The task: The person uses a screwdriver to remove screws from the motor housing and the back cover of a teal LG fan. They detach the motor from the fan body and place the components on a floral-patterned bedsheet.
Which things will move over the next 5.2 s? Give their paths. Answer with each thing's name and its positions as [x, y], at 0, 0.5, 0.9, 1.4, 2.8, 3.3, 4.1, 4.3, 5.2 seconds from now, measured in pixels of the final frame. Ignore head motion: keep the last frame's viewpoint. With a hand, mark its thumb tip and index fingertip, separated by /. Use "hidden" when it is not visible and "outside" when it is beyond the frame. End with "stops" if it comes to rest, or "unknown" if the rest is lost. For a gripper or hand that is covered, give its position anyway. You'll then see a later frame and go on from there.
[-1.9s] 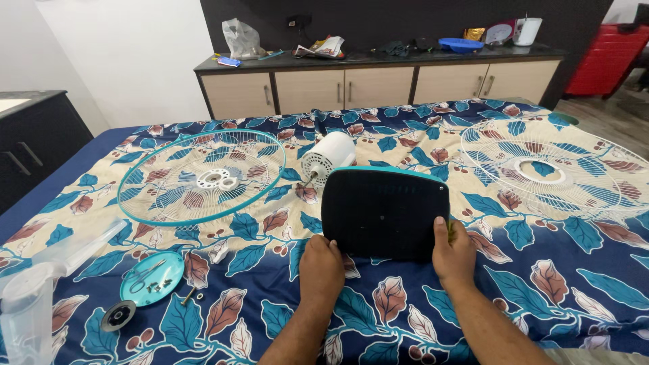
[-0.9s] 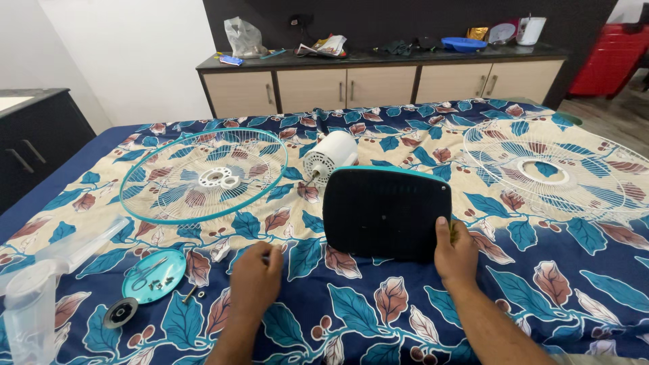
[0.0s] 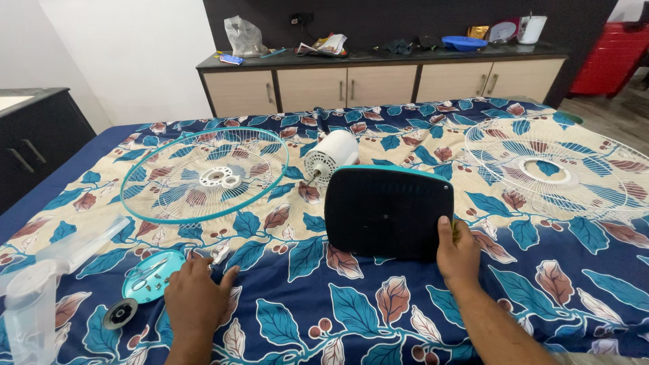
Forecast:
black base cover: [388, 214] [389, 214] [389, 215] [390, 215] [364, 215] stops
yellow screwdriver: [454, 229] [455, 230] [456, 231] [457, 232] [423, 255] [417, 239] [431, 236] [433, 237] [433, 230]
left hand: [234, 271]/[207, 265] [239, 269]/[207, 256] [298, 253]/[274, 234] [354, 263]/[335, 233] [348, 234]/[310, 198] [399, 231]/[410, 176] stops
right hand: [443, 218]/[444, 239] [443, 219]/[444, 241] [445, 219]/[445, 237] [441, 220]/[441, 228] [417, 261]/[412, 249] [414, 247]/[407, 246] [431, 235]/[428, 246] stops

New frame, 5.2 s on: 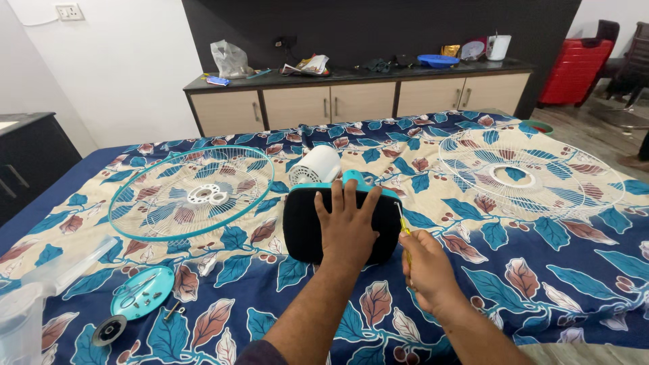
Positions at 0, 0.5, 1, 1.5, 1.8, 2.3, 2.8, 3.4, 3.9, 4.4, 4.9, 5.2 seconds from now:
yellow screwdriver: [406, 232] [407, 235] [407, 236] [407, 233] [405, 234] [411, 221] [411, 228] [405, 231] [406, 234] [392, 224] [390, 219] [387, 214]
left hand: [376, 235]/[378, 187] [375, 234]/[378, 187] [370, 218]/[377, 187] [372, 214]/[378, 187] [374, 214]/[377, 187] [370, 215]/[376, 187] [373, 223]/[377, 185] [371, 215]/[377, 186] [364, 216]/[375, 183] [402, 259]/[410, 244] [397, 248]/[395, 236] [387, 230]/[381, 223]
right hand: [404, 234]/[404, 247] [415, 226]/[393, 238] [408, 223]/[399, 239] [409, 216]/[400, 228] [404, 217]/[399, 233] [409, 229]/[413, 224] [416, 222]/[403, 230] [406, 220]/[392, 218] [402, 221]/[401, 223] [394, 213]/[392, 219] [390, 219]/[391, 182] [390, 219]/[392, 186]

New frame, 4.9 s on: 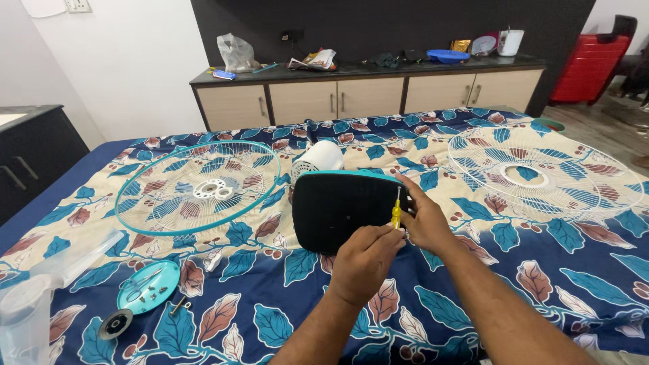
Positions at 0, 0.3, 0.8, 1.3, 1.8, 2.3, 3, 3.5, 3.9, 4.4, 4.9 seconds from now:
yellow screwdriver: [396, 214] [394, 209] [395, 213] [402, 217] [400, 223] [397, 222] [401, 224] [401, 225] [397, 229] [294, 225] [292, 240]
left hand: [404, 244]/[402, 232] [394, 225]/[388, 219] [399, 216]/[387, 219] [397, 212]/[408, 233] [396, 209]/[406, 226] [393, 213]/[407, 222] [390, 211]/[406, 215] [391, 213]/[409, 217] [386, 214]/[404, 218] [305, 216]/[302, 224] [300, 247]/[288, 226]
right hand: [396, 215]/[398, 178] [396, 215]/[399, 181] [398, 215]/[398, 181] [398, 213]/[399, 181] [397, 216]/[399, 182] [396, 218]/[400, 182] [396, 217]/[397, 182] [394, 221]/[397, 183] [395, 225]/[398, 181] [390, 205]/[405, 185] [393, 192]/[402, 190]

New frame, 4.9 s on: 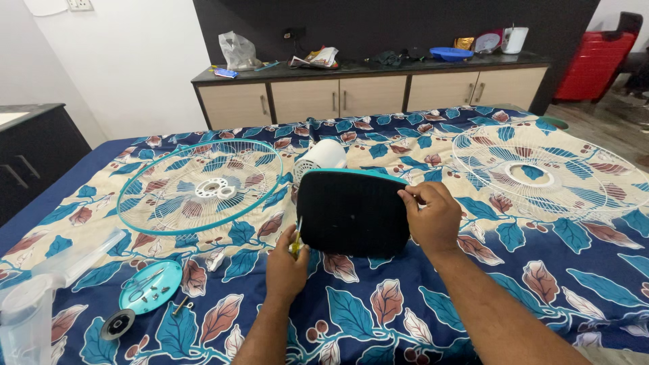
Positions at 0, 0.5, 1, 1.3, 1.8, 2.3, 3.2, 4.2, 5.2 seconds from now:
yellow screwdriver: [297, 240] [293, 243] [294, 242] [293, 242] [293, 242] [293, 243] [311, 249] [195, 268] [238, 253]
left hand: [305, 248]/[293, 226] [309, 247]/[300, 229] [310, 248]/[300, 230] [311, 248]/[300, 230] [310, 248]/[300, 230] [311, 248]/[301, 231] [320, 251]/[313, 249] [204, 264]/[197, 265] [248, 242]/[249, 240]
right hand: [401, 192]/[409, 190] [400, 194]/[415, 189] [404, 192]/[411, 192] [408, 193]/[410, 189] [403, 192]/[411, 192] [407, 192]/[409, 187] [361, 259]/[362, 257] [358, 266]/[358, 267] [397, 231]/[419, 230]

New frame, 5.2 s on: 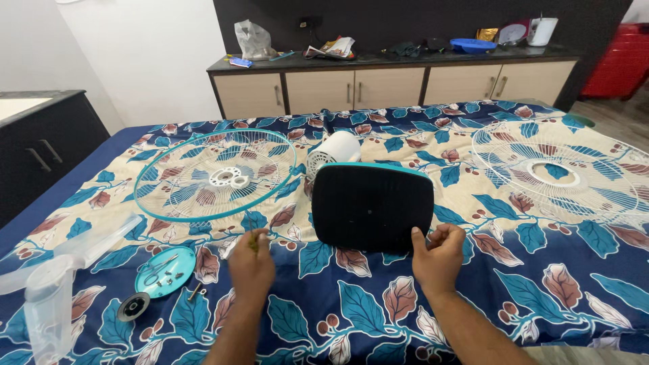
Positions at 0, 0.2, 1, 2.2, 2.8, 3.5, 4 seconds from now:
teal fan body with white motor: [359, 164] [359, 163] [366, 170] [364, 192] stops
black base cover: [372, 209] [371, 208] [377, 215] [450, 177] [488, 205] [458, 207] [467, 191]
yellow screwdriver: [253, 243] [294, 234] [310, 237] [293, 239] [297, 238] [301, 236] [306, 231]
left hand: [263, 233]/[264, 230] [305, 225]/[306, 215] [323, 234]/[316, 239] [301, 226]/[306, 225] [308, 229]/[311, 229] [313, 229]/[315, 232] [309, 236]/[313, 243]
right hand: [415, 228]/[438, 228] [412, 230]/[428, 223] [396, 237]/[430, 221] [472, 220]/[450, 211] [454, 223]/[443, 226] [473, 225]/[460, 227] [454, 218]/[450, 220]

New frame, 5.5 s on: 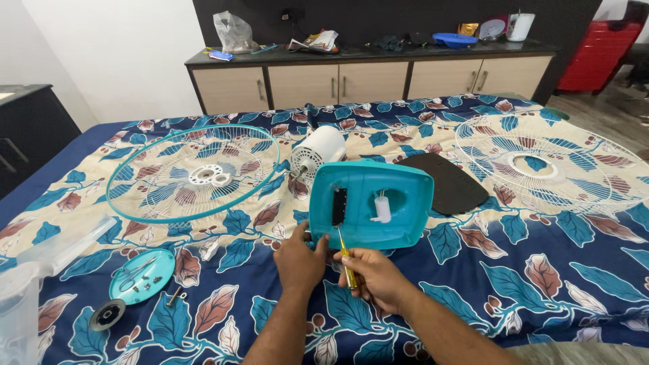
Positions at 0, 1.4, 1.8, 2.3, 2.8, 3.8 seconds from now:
yellow screwdriver: [347, 262] [349, 260] [349, 260] [355, 264] [351, 246] [349, 247]
left hand: [327, 237]/[309, 223] [327, 235]/[314, 232] [328, 234]/[313, 232] [326, 238]/[314, 233] [326, 239]/[315, 229] [331, 243]/[316, 238]

